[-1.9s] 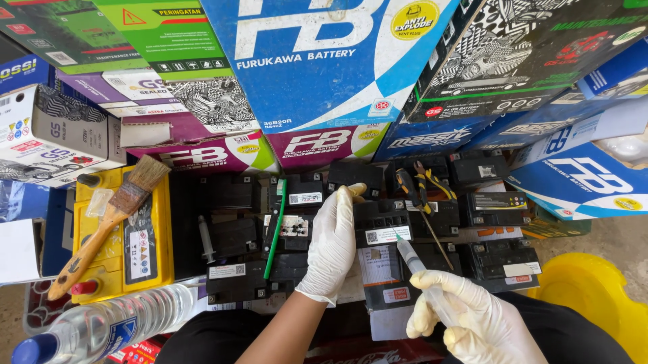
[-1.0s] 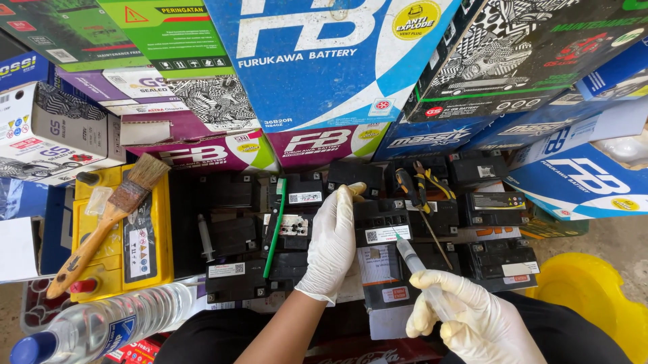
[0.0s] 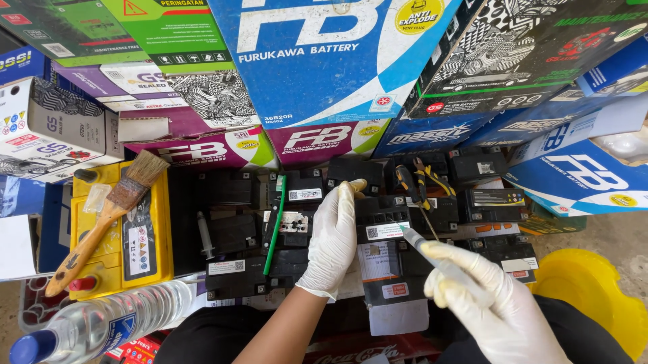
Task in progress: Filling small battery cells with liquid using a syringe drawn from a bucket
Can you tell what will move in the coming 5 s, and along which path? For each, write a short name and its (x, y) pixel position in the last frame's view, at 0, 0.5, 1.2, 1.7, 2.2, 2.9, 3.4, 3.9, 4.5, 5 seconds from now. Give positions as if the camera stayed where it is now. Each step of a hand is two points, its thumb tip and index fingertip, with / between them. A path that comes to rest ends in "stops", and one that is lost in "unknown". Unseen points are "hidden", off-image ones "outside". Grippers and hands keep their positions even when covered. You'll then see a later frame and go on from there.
clear plastic syringe with green needle hub: (447, 267) (436, 204) (447, 161) (426, 164) (420, 166) (412, 168) (414, 168) (411, 169) (420, 164) (419, 166)
right hand: (444, 283)/(425, 250) (443, 195)/(425, 167) (459, 141)/(441, 110) (452, 133)/(428, 106) (442, 126)/(428, 100) (438, 118)/(411, 115) (446, 116)/(418, 109) (442, 118)/(412, 116) (454, 116)/(426, 111) (454, 119)/(430, 122)

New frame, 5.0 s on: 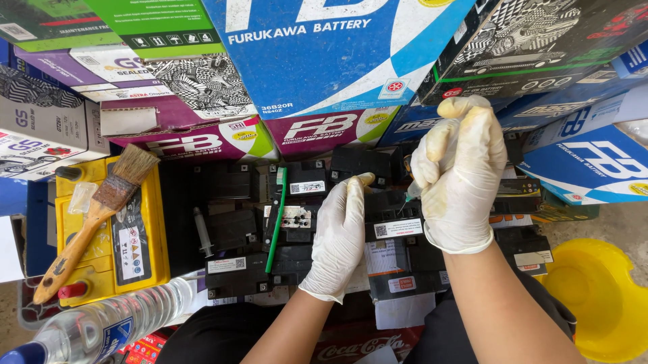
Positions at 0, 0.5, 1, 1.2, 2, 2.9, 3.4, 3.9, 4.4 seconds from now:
clear plastic syringe with green needle hub: (435, 164) (430, 170) (431, 168) (430, 168) (465, 198) (418, 302) (412, 303) (404, 310) (404, 307)
left hand: (353, 182)/(372, 178) (353, 183)/(372, 178) (353, 183)/(372, 178) (353, 184)/(372, 178) (359, 195)/(360, 176) (407, 250)/(434, 253) (407, 244)/(428, 250) (393, 246)/(429, 262) (392, 248)/(425, 263)
right hand: (479, 110)/(449, 113) (460, 145)/(431, 140) (464, 125)/(429, 123) (464, 128)/(429, 123) (472, 189)/(476, 152) (417, 348)/(400, 302) outside/(389, 298) outside/(378, 319) outside/(380, 318)

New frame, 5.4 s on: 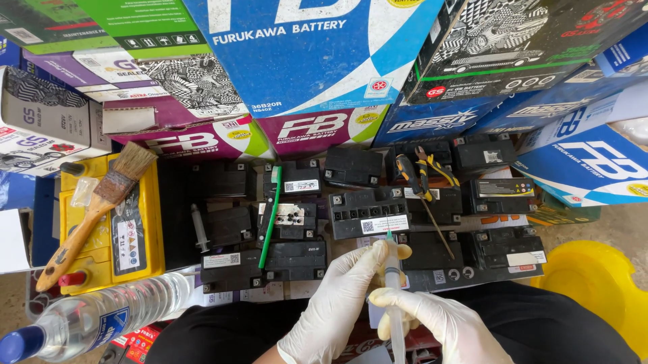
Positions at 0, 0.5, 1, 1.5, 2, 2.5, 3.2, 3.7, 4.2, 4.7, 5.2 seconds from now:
clear plastic syringe with green needle hub: (394, 295) (395, 294) (396, 294) (398, 294) (424, 287) (448, 252) (448, 238) (445, 231) (440, 194) (425, 163) (420, 157)
left hand: (382, 238)/(412, 256) (382, 238)/(414, 256) (382, 238)/(415, 262) (384, 237)/(416, 262) (376, 237)/(403, 254) (355, 240)/(333, 192) (357, 238)/(335, 192) (356, 239)/(335, 191) (359, 241)/(338, 190) (359, 241)/(345, 190) (359, 242)/(345, 189)
right hand: outside/(370, 299) outside/(371, 295) outside/(375, 294) outside/(376, 293) (431, 340)/(407, 275) (507, 268)/(434, 236) (503, 235)/(435, 222) (447, 246)/(430, 206) (442, 188)/(423, 165) (426, 153)/(406, 126) (416, 149)/(409, 107)

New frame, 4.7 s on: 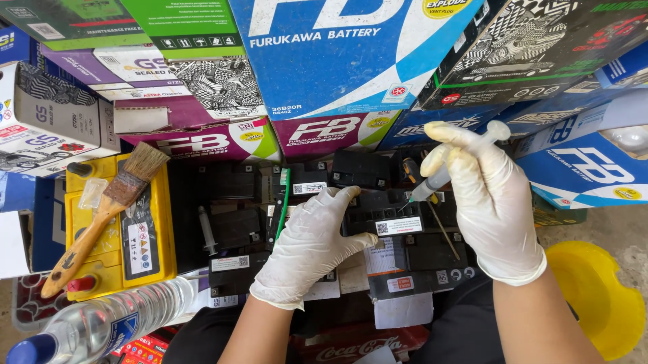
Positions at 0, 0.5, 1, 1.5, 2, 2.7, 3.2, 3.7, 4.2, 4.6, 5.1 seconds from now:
clear plastic syringe with green needle hub: (454, 165) (445, 159) (432, 162) (427, 159) (425, 160) (424, 160) (424, 159) (425, 159) (433, 157) (438, 153) (427, 163)
right hand: (457, 156)/(433, 130) (444, 152)/(433, 111) (446, 125)/(429, 89) (442, 117)/(419, 108) (460, 115)/(429, 102) (452, 112)/(425, 115) (455, 107)/(426, 110) (458, 108)/(426, 108) (468, 110)/(437, 108) (478, 112)/(447, 108) (454, 134)/(430, 132)

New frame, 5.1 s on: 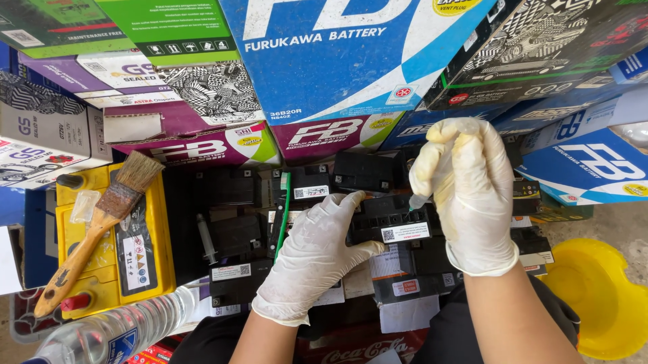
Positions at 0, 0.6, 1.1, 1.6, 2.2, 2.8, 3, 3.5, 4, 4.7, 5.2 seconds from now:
clear plastic syringe with green needle hub: (438, 172) (432, 178) (455, 196) (447, 201) (450, 201) (439, 277) (456, 290) (469, 288) (464, 266) (463, 243) (464, 240)
left hand: (380, 249)/(364, 195) (380, 249)/(364, 196) (382, 250)/(360, 196) (381, 250)/(361, 196) (380, 249)/(357, 191) (411, 255)/(437, 284) (424, 259)/(437, 289) (437, 254)/(448, 282) (417, 256)/(459, 289) (394, 250)/(441, 277) (385, 245)/(432, 267)
right hand: (468, 141)/(441, 138) (452, 132)/(427, 135) (505, 178)/(464, 164) (504, 179)/(458, 173) (475, 196)/(438, 179) (449, 305)/(418, 290) (467, 338)/(432, 277) (490, 348)/(440, 269) (517, 294)/(433, 237) (534, 248)/(442, 240) (527, 240)/(445, 237)

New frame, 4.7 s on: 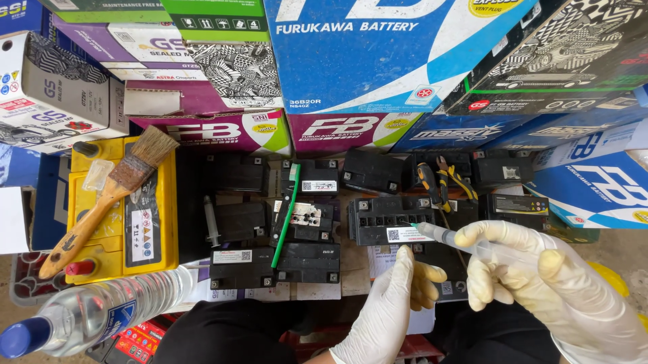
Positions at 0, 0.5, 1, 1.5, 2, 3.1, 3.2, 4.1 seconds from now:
left hand: (401, 248)/(445, 280) (392, 242)/(437, 269) (389, 240)/(435, 268) stops
right hand: (549, 254)/(452, 242) (542, 246)/(455, 239) (542, 239)/(459, 238) (540, 244)/(460, 237) (530, 237)/(461, 238) (512, 243)/(463, 244) (513, 242)/(463, 242) (499, 235)/(462, 240)

